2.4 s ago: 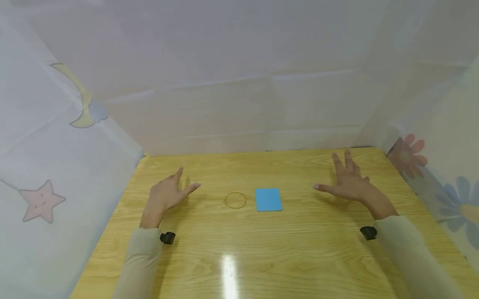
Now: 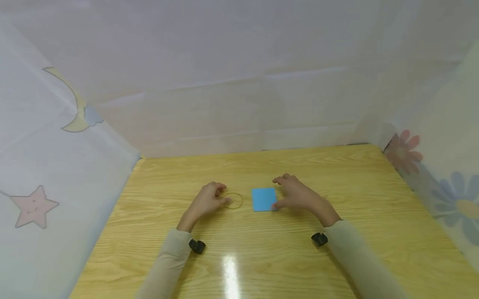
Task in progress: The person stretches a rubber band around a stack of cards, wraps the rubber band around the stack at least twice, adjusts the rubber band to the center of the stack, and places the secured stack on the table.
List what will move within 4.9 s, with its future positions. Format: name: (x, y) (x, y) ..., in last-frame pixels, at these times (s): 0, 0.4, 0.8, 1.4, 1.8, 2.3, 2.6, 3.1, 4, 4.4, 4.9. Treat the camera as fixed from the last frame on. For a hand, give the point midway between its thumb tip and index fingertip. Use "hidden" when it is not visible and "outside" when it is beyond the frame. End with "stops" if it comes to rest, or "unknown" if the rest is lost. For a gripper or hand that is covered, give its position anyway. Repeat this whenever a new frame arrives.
right hand: (277, 195) (272, 197) (268, 200) (268, 199) (270, 198) (269, 200) (269, 202) (269, 200) (268, 197) (273, 194) (278, 196)

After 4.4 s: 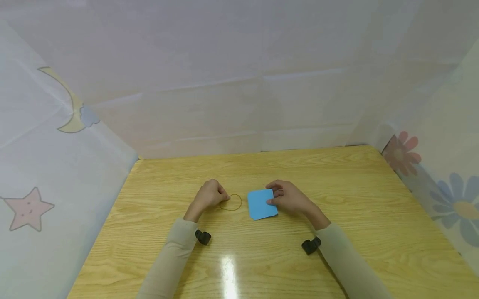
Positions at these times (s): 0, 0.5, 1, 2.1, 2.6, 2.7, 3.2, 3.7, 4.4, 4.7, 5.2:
thin brown rubber band: (232, 202) (233, 202) (234, 200) (238, 195) (240, 191) (241, 190) (244, 189) (248, 186) (250, 182) stops
stack of blue cards: (262, 203) (264, 202) (266, 200) (260, 198) (260, 199) (260, 199) (259, 198) (257, 194) (260, 188) (262, 186) (263, 185)
left hand: (233, 199) (230, 201) (233, 194) (234, 192) (242, 184) (242, 182) (249, 181) (253, 186) (254, 190) (255, 192) (255, 195)
right hand: (272, 195) (277, 197) (278, 195) (274, 198) (274, 198) (274, 199) (272, 198) (270, 193) (272, 188) (275, 186) (276, 185)

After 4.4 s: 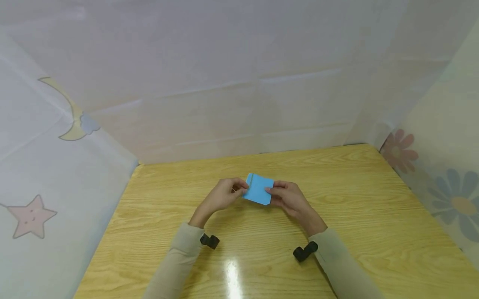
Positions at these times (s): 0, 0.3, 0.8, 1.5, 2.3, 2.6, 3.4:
thin brown rubber band: (249, 184) (251, 181) (252, 182) (251, 182) (253, 182) (253, 183) (258, 177)
stack of blue cards: (259, 189) (262, 187) (262, 186) (260, 185) (262, 184) (263, 185) (268, 178)
left hand: (253, 191) (254, 193) (254, 197) (254, 196) (255, 197) (256, 197) (258, 199)
right hand: (271, 189) (274, 186) (275, 186) (276, 183) (279, 184) (279, 184) (284, 179)

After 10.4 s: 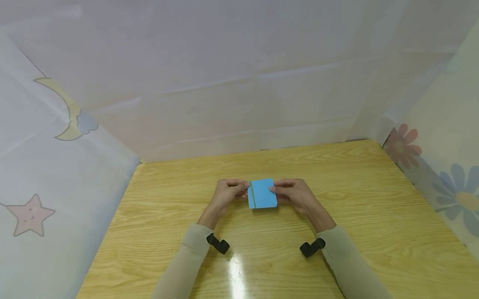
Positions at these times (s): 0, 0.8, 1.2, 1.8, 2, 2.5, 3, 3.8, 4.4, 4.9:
thin brown rubber band: (253, 195) (253, 195) (254, 193) (256, 186) (255, 186) (256, 185) (257, 181) stops
stack of blue cards: (262, 194) (262, 194) (263, 192) (265, 187) (264, 187) (265, 186) (264, 183) (269, 180) (267, 182) (265, 181)
left hand: (254, 185) (253, 186) (254, 188) (261, 199) (261, 199) (262, 198) (267, 195) (261, 192) (266, 194) (268, 194)
right hand: (276, 189) (278, 189) (279, 188) (282, 184) (282, 184) (282, 184) (282, 180) (287, 179) (285, 180) (283, 181)

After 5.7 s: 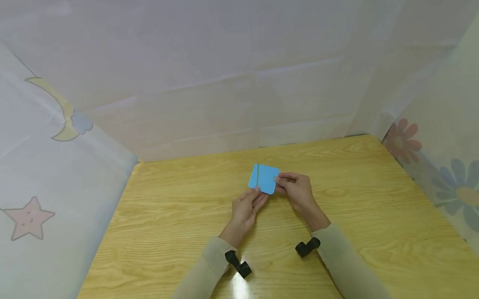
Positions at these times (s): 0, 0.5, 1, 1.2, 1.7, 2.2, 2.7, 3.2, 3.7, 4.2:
thin brown rubber band: (257, 177) (257, 177) (258, 177) (258, 177) (257, 180) (255, 183) (252, 192) (253, 193) (254, 195) (252, 199)
stack of blue cards: (264, 179) (263, 179) (264, 179) (264, 178) (263, 182) (261, 184) (258, 191) (260, 192) (260, 194) (256, 198)
left hand: (265, 189) (267, 188) (268, 189) (267, 189) (252, 176) (254, 177) (255, 176) (254, 183) (254, 185) (261, 187)
right hand: (282, 178) (280, 179) (282, 179) (283, 178) (282, 180) (279, 183) (275, 187) (276, 188) (276, 189) (271, 192)

